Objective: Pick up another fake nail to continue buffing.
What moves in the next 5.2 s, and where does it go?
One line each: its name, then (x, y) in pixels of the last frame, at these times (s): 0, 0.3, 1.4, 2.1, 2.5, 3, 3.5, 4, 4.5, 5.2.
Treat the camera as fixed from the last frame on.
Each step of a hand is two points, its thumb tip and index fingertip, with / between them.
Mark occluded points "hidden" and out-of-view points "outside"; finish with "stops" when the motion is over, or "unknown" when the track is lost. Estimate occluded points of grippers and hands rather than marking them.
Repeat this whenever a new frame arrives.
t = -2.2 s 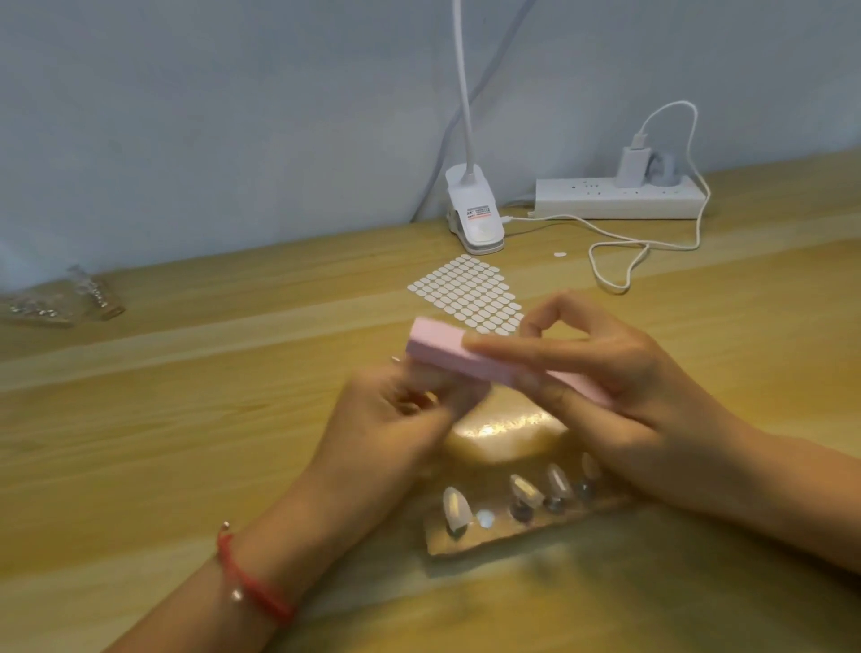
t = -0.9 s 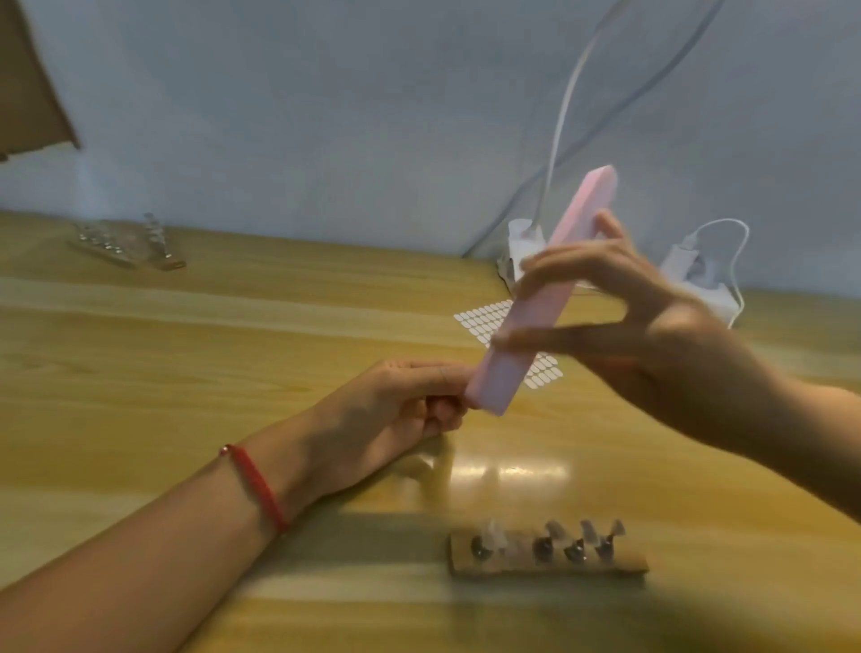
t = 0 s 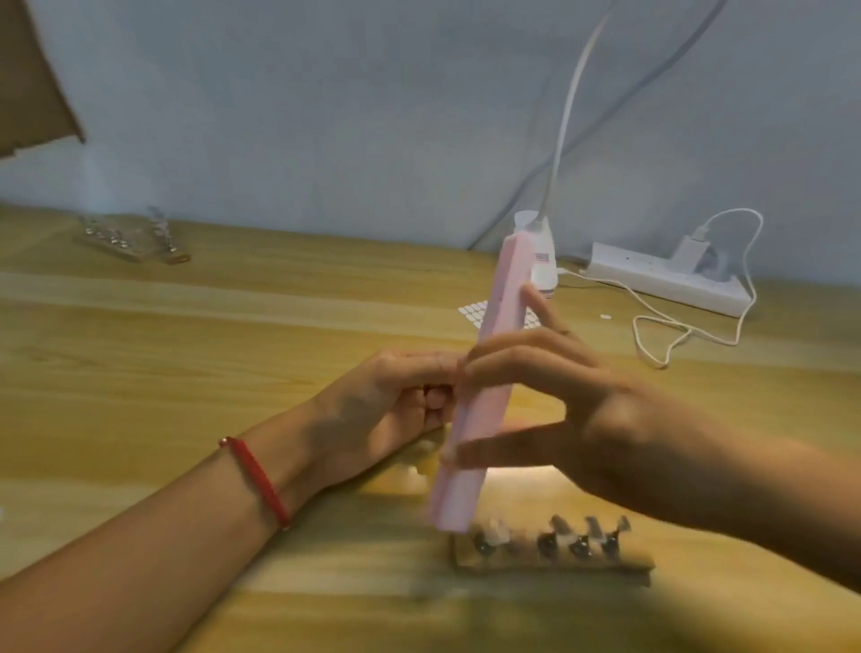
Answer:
pink nail buffer block: (486, 380) (500, 350) (532, 292) (499, 347) (480, 378) (584, 360) (594, 341) (602, 336) (574, 352) (575, 338)
translucent fake nail: hidden hidden hidden hidden hidden (492, 348) (514, 379) (517, 390) (516, 388) (511, 375)
left hand: (479, 378)/(497, 385) (491, 402)/(507, 379) (474, 379)/(494, 384) (458, 366)/(476, 369) (474, 372)/(510, 377) (498, 375)/(507, 356) (511, 398)/(521, 388) (517, 421)/(532, 402) (521, 423)/(529, 413) (519, 409)/(522, 406)
right hand: (495, 397)/(447, 399) (500, 386)/(455, 396) (522, 332)/(480, 326) unknown

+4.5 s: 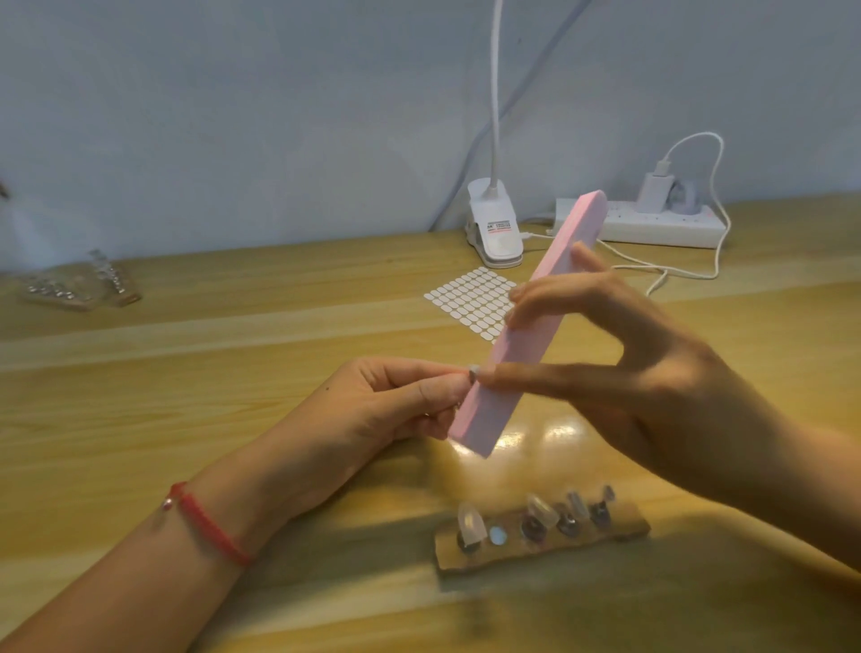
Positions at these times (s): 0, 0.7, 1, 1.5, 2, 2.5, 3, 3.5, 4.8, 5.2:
pink nail buffer block: (530, 322) (527, 306) (523, 308) (500, 349) (517, 322) (493, 363) (513, 330) (527, 314) (588, 330) (599, 348)
translucent fake nail: (474, 372) (466, 359) (465, 356) (462, 352) (454, 362) (459, 360) (449, 367) (453, 357) (437, 333) (437, 332)
left hand: (481, 409)/(494, 395) (478, 394)/(484, 389) (473, 394)/(482, 390) (468, 378)/(479, 386) (463, 384)/(480, 391) (470, 386)/(485, 378) (467, 385)/(483, 388) (470, 384)/(483, 386) (434, 345)/(461, 346) (432, 346)/(460, 344)
right hand: (542, 360)/(485, 352) (537, 337)/(480, 345) (532, 341)/(481, 335) (519, 364)/(460, 373) (536, 348)/(480, 333) (514, 378)/(453, 383) (525, 359)/(476, 337) (537, 346)/(482, 333) (601, 315)/(558, 307) (584, 329)/(551, 318)

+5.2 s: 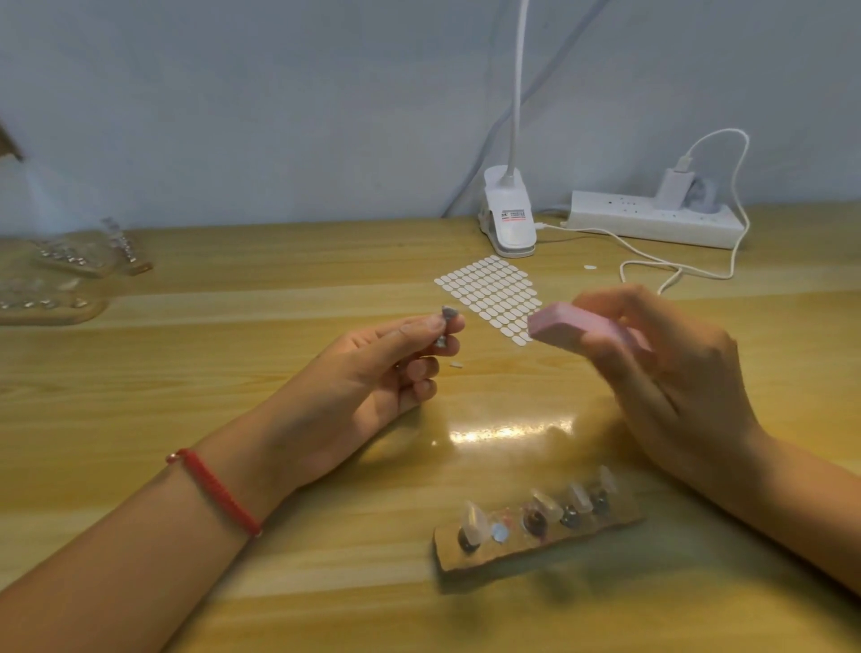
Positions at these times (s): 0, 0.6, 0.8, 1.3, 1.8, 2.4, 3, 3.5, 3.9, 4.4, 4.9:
pink nail buffer block: (612, 338) (609, 323) (609, 320) (608, 344) (602, 336) (595, 338) (590, 346) (584, 355) (583, 357) (582, 362) (579, 367)
left hand: (444, 326)/(472, 328) (444, 324)/(470, 327) (444, 325)/(470, 328) (444, 327)/(471, 327) (444, 328)/(472, 329) (449, 325)/(474, 327) (447, 329)/(476, 330) (451, 333)/(479, 334) (458, 335)/(480, 335) (452, 335)/(482, 338) (453, 337)/(485, 341)
right hand: (599, 317)/(565, 306) (580, 319)/(571, 298) (583, 320)/(569, 293) (557, 340)/(549, 327) (567, 334)/(555, 321) (564, 338)/(545, 323) (553, 348)/(538, 335) (548, 358)/(533, 345) (544, 361)/(530, 347) (541, 366)/(526, 353) (537, 373)/(522, 362)

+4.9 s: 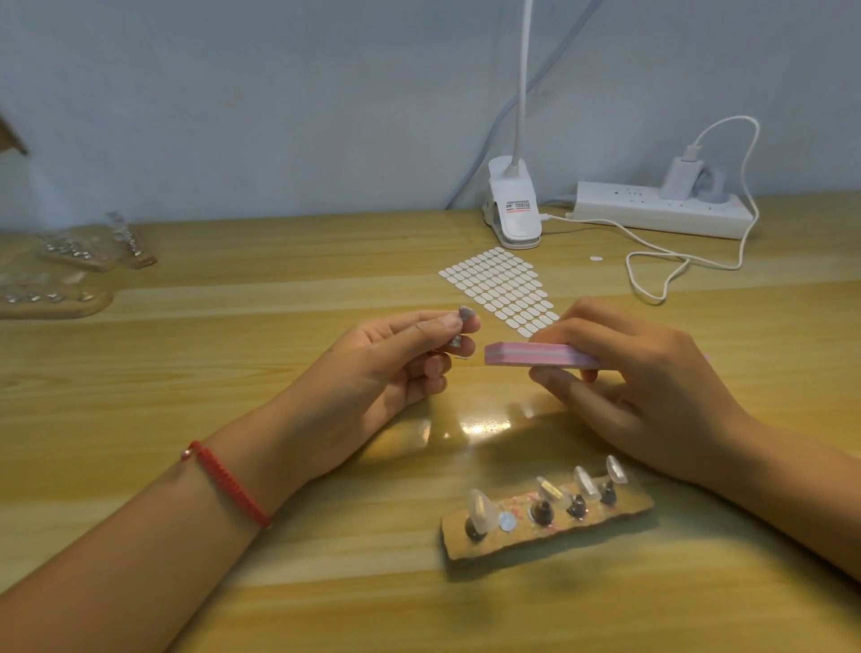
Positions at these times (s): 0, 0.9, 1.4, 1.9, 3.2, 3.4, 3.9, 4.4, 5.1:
pink nail buffer block: (587, 357) (588, 358) (589, 359) (588, 359) (579, 309) (548, 320) (558, 285) (539, 307) (562, 299)
translucent fake nail: (465, 314) (466, 314) (467, 314) (467, 315) hidden hidden hidden hidden (477, 330)
left hand: (460, 327)/(492, 331) (461, 328)/(493, 330) (461, 327)/(494, 334) (461, 326)/(492, 332) (469, 334)/(499, 340) (470, 338)/(502, 347) (487, 349)/(500, 375) (492, 359)/(501, 369) (475, 349)/(476, 346)
right hand: (544, 363)/(528, 353) (540, 364)/(527, 355) (541, 365)/(526, 355) (541, 365)/(526, 355) (559, 331)/(523, 286) (552, 337)/(501, 304) (565, 333)/(504, 321) (559, 331)/(496, 332) (574, 317)/(538, 288)

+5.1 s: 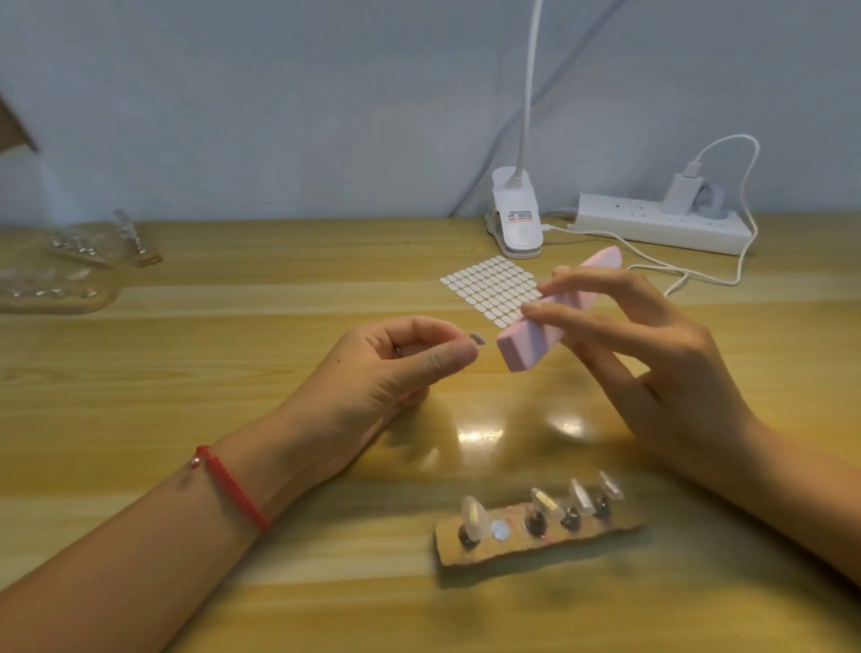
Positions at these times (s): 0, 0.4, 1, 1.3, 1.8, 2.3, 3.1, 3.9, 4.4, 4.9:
pink nail buffer block: (561, 310) (555, 318) (548, 334) (549, 334) (548, 337) (548, 338) (547, 342) (549, 347) (543, 351) (545, 354)
translucent fake nail: (476, 338) (469, 326) (424, 322) (422, 331) (424, 348) (400, 438) stops
small metal nail holder: hidden hidden (425, 343) (423, 349) (425, 358) (424, 333) (442, 344) (460, 361) (449, 393) (457, 434)
left hand: (474, 357)/(475, 354) (477, 343)/(479, 332) (432, 332)/(445, 296) (434, 356)/(450, 297) (431, 377)/(448, 296) (435, 346)/(448, 295) (448, 351)/(462, 312) (471, 376)/(479, 323) (467, 410)/(452, 347) (414, 438)/(426, 360)
right hand: (572, 328)/(537, 298) (565, 339)/(533, 301) (563, 345)/(529, 309) (560, 348)/(527, 310) (559, 351)/(526, 312) (555, 353)/(523, 313) (552, 359)/(524, 319) (551, 360)/(519, 327) (553, 364)/(516, 333) (554, 371)/(517, 342)

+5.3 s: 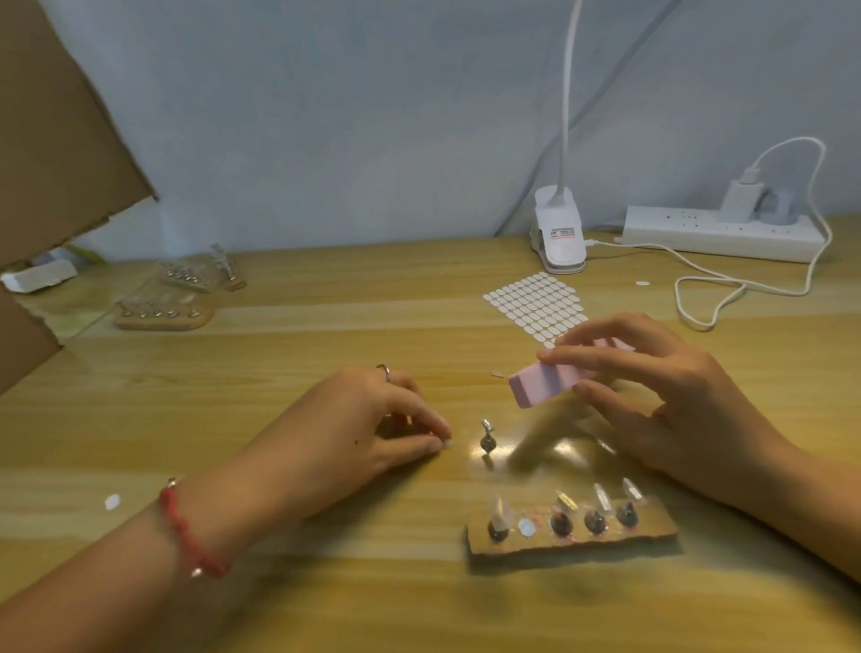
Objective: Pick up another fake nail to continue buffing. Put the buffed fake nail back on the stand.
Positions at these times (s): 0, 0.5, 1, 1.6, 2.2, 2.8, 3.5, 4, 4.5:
translucent fake nail: (444, 443) hidden hidden hidden (459, 422) (495, 412) (498, 435) (487, 435) (469, 431)
small metal nail holder: (488, 438) (488, 438) (488, 438) (488, 438) (488, 438) (488, 438) (489, 442) (475, 437) (462, 432)
left hand: (450, 444)/(461, 438) (478, 409)/(479, 386) (460, 442)/(461, 427) (452, 450)/(453, 441) (464, 430)/(459, 418) (505, 423)/(510, 408) (511, 429)/(522, 421) (497, 431)/(503, 420) (482, 417)/(487, 411)
right hand: (584, 387)/(545, 359) (580, 389)/(543, 362) (580, 390)/(542, 367) (578, 397)/(538, 374) (573, 403)/(537, 382) (573, 401)/(538, 381) (574, 405)/(539, 388) stops

